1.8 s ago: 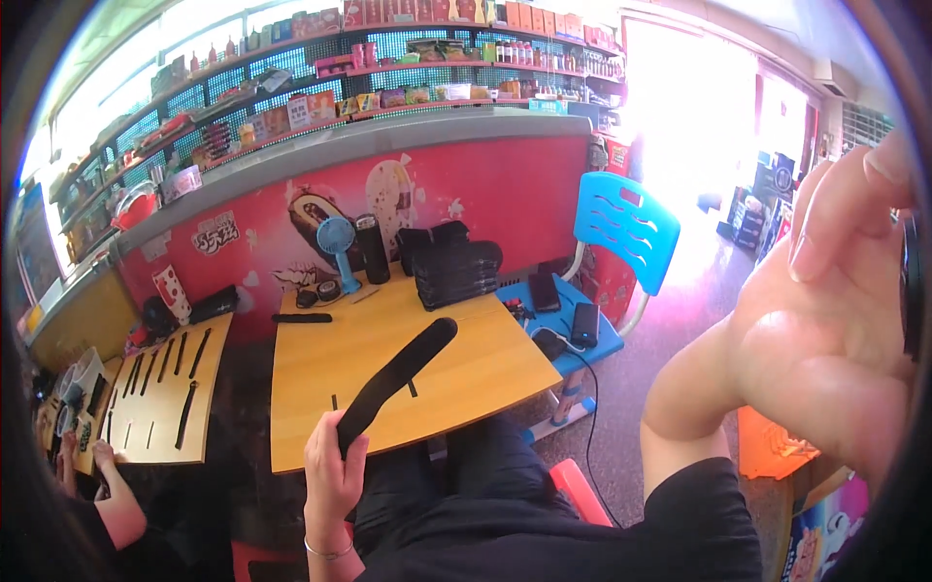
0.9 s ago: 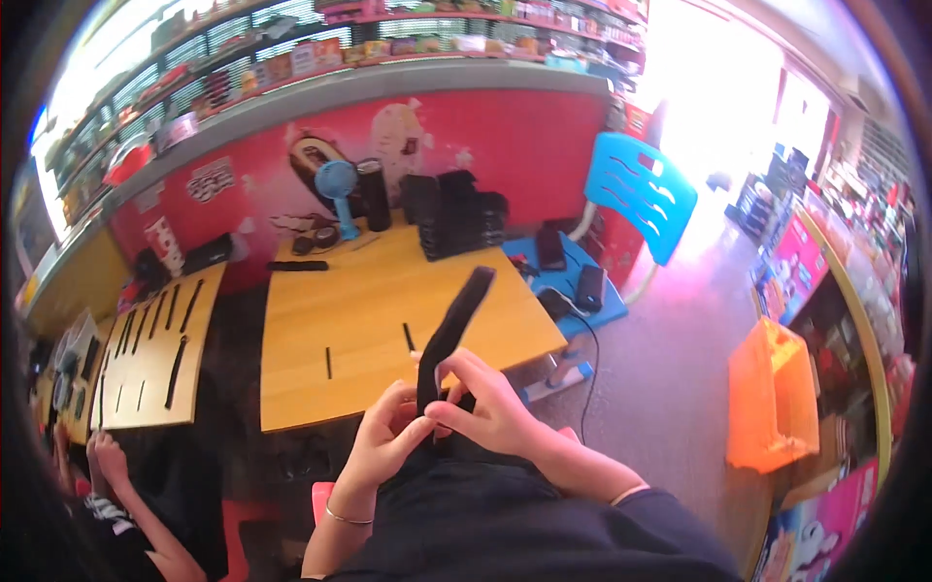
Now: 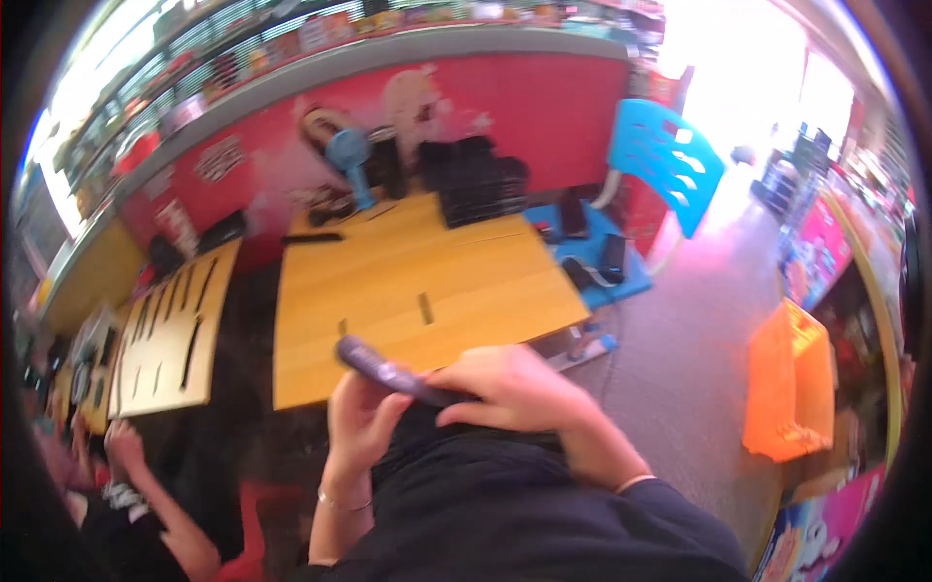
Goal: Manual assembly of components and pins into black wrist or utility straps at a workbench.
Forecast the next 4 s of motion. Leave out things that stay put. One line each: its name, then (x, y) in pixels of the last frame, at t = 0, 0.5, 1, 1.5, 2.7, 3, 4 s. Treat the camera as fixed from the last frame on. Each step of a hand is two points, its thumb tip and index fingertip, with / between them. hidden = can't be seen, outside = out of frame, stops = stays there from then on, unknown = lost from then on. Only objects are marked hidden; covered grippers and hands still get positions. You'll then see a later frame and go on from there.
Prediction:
stack of black straps: (396, 378) (423, 364) (437, 375) (429, 365) (358, 285) (355, 266) (343, 254)
thin wooden toothpick: hidden hidden hidden hidden hidden (487, 220) (471, 232)
left hand: (407, 392)/(399, 365) (438, 384)/(422, 352) (445, 386)/(427, 359) (433, 375)/(420, 335) (333, 252)/(331, 251) (322, 249)/(324, 249) (343, 257)/(350, 248)
right hand: (449, 417)/(434, 376) (451, 370)/(444, 333) (437, 383)/(431, 355) (440, 370)/(439, 346) (385, 265)/(385, 251) (381, 274)/(377, 257) (482, 236)/(483, 227)

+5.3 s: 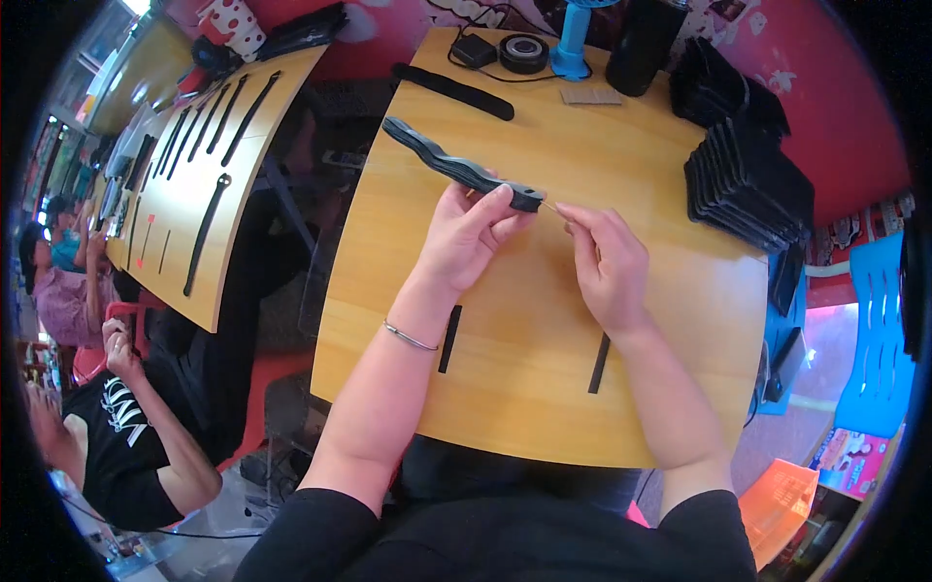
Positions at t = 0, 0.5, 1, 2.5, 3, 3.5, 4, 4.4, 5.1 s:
stack of black straps: (460, 169) (459, 169) (446, 163) (450, 168) (464, 154) (483, 141) (488, 145) (496, 141) (618, 220)
left hand: (502, 183)/(500, 171) (511, 190)/(499, 174) (519, 196)/(495, 166) (519, 196)/(499, 167) (525, 193)/(498, 168) (549, 212)/(528, 166) (550, 217)/(518, 164) (548, 220)/(494, 147) (563, 307)/(595, 260)
right hand: (576, 221)/(572, 207) (573, 223)/(567, 206) (573, 222)/(566, 203) (569, 226)/(561, 194) (563, 225)/(555, 197) (569, 221)/(561, 204) (566, 221)/(559, 208) (569, 219)/(560, 207) (618, 308)/(606, 291)

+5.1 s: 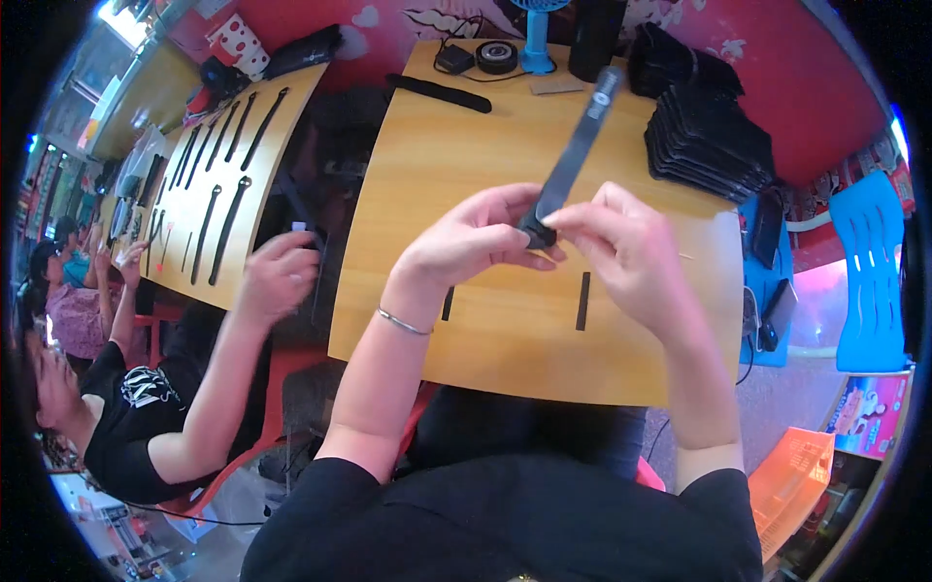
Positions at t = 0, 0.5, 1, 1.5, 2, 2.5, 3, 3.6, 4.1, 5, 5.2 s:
stack of black straps: (569, 163) (567, 255) (557, 304) (542, 281) (495, 375) (384, 265) (448, 248) (439, 263) (416, 276) (430, 377) (396, 306)
black strap with logo: hidden hidden hidden hidden (699, 226) (617, 154) (628, 176) stops
thin wooden toothpick: hidden hidden hidden hidden hidden hidden hidden (553, 348) (549, 339) (545, 323) (550, 329)
left hand: (536, 235)/(560, 201) (538, 334)/(561, 292) (518, 381)/(553, 333) (523, 377)/(549, 342) (414, 443)/(458, 423) (381, 319)/(425, 293) (472, 305)/(504, 275) (504, 304)/(506, 273) (506, 309)/(496, 269) (529, 324)/(495, 296) (527, 322)/(496, 281)
right hand: (579, 230)/(566, 215) (537, 361)/(542, 321) (534, 368)/(522, 358) (519, 385)/(519, 370) (797, 136)/(780, 129) (641, 199)/(631, 185) (645, 227)/(641, 200) (575, 354)/(565, 309) (564, 348)/(558, 306) (552, 331)/(545, 290) (552, 330)/(544, 289)

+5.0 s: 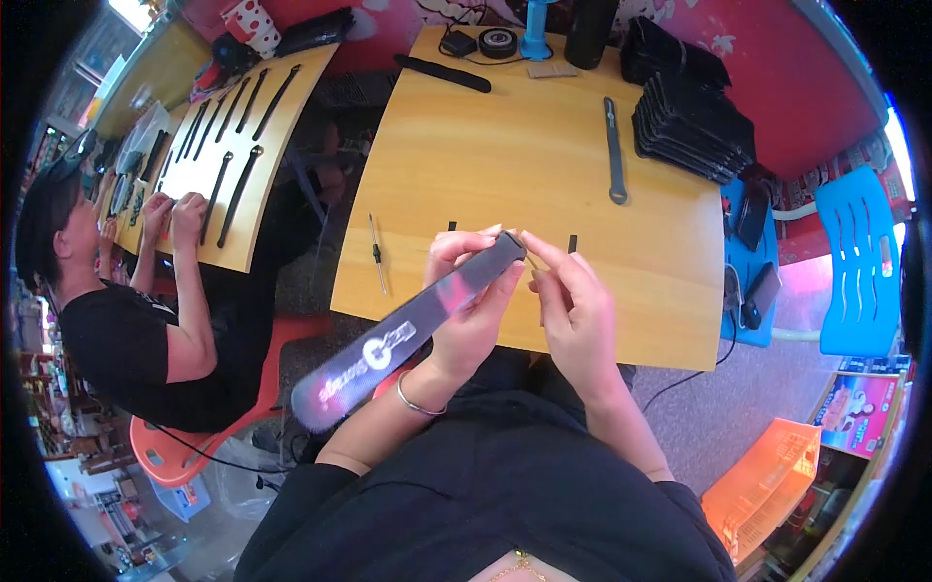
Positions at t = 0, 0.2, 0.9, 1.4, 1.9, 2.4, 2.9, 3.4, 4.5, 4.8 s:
stack of black straps: (430, 310) (402, 244) (412, 204) (428, 180) (454, 190) (467, 183) (543, 291) (401, 274) (422, 216) (432, 215)
black strap with logo: hidden hidden hidden hidden hidden hidden (612, 245) hidden (580, 125) (581, 141)
left hand: (518, 263)/(489, 235) (517, 260)/(491, 222) (518, 258)/(500, 219) (517, 253)/(510, 220) (506, 266)/(510, 247) (511, 267)/(526, 249) (482, 362)/(499, 360) (371, 363)/(396, 359) (411, 276)/(452, 269) (420, 276)/(466, 271)
right hand: (539, 273)/(532, 234) (539, 272)/(532, 233) (539, 257)/(529, 233) (543, 255)/(533, 231) (523, 295)/(524, 257) (521, 282)/(520, 250) (665, 186)/(653, 190) (681, 85)/(679, 77) (587, 169)/(589, 157) (615, 161)/(613, 154)

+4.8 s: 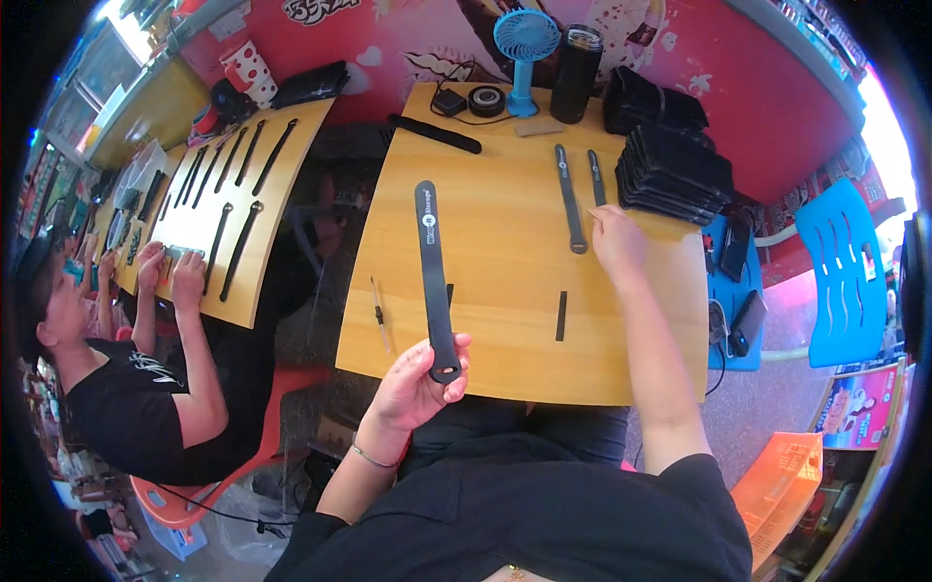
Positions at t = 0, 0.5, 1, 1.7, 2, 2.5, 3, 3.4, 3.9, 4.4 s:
stack of black straps: (434, 284) (438, 286) (441, 284) (413, 300) (408, 303) (395, 296) (413, 273) (460, 289) (447, 274) (448, 263)
thin wooden toothpick: hidden hidden hidden (516, 351) (513, 350) hidden hidden hidden (536, 348) (544, 344)
left hand: (426, 340)/(467, 334) (444, 351)/(481, 332) (478, 311)/(495, 291) (484, 325)/(490, 295) (486, 328)/(485, 298) (498, 332)/(482, 297) (504, 338)/(479, 281) (508, 361)/(495, 307) (500, 355)/(496, 306) (520, 368)/(509, 308)
right hand: (600, 215)/(598, 208) (582, 219)/(581, 213) (555, 322)/(544, 280) (530, 351)/(521, 319) (530, 351)/(516, 320) (520, 347)/(509, 318) (513, 341)/(505, 323) (591, 296)/(586, 280) (504, 361)/(509, 341) (520, 356)/(522, 354)

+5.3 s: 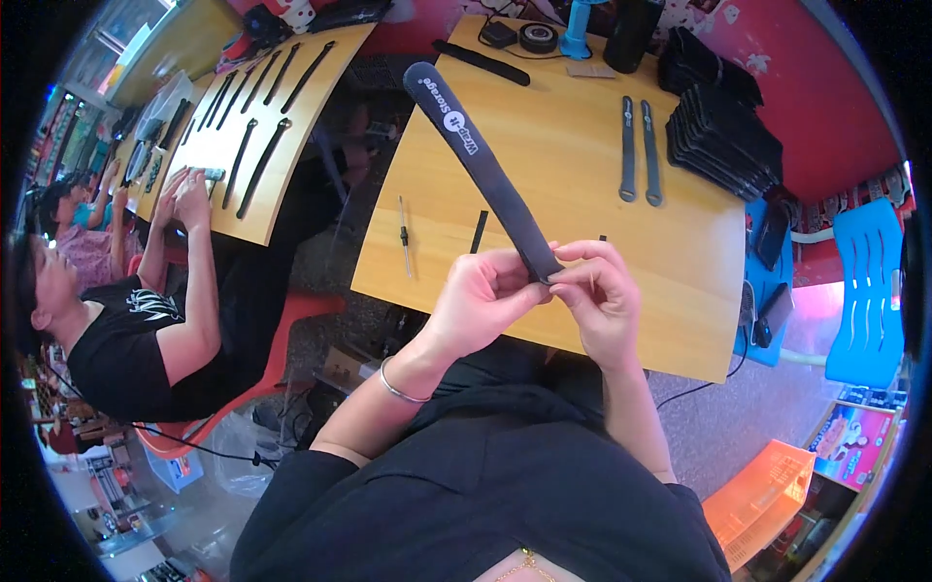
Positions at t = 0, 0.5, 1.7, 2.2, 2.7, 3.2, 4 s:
stack of black straps: (492, 182) (575, 251) (348, 220) (359, 232) (366, 215) (384, 210) (394, 259)
black strap with logo: hidden hidden (640, 131) (566, 159) (593, 128) (604, 126) (602, 138)
left hand: (549, 278)/(561, 252) (544, 349)/(568, 312) (357, 252)/(383, 244) (386, 252)/(407, 224) (398, 247)/(397, 193) (446, 270)/(446, 207) (459, 289)/(461, 249)
right hand: (557, 281)/(561, 272) (562, 308)/(563, 297) (690, 103)/(682, 89) (572, 219)/(579, 185) (595, 172)/(590, 152) (601, 162)/(599, 143) (532, 333)/(514, 282)

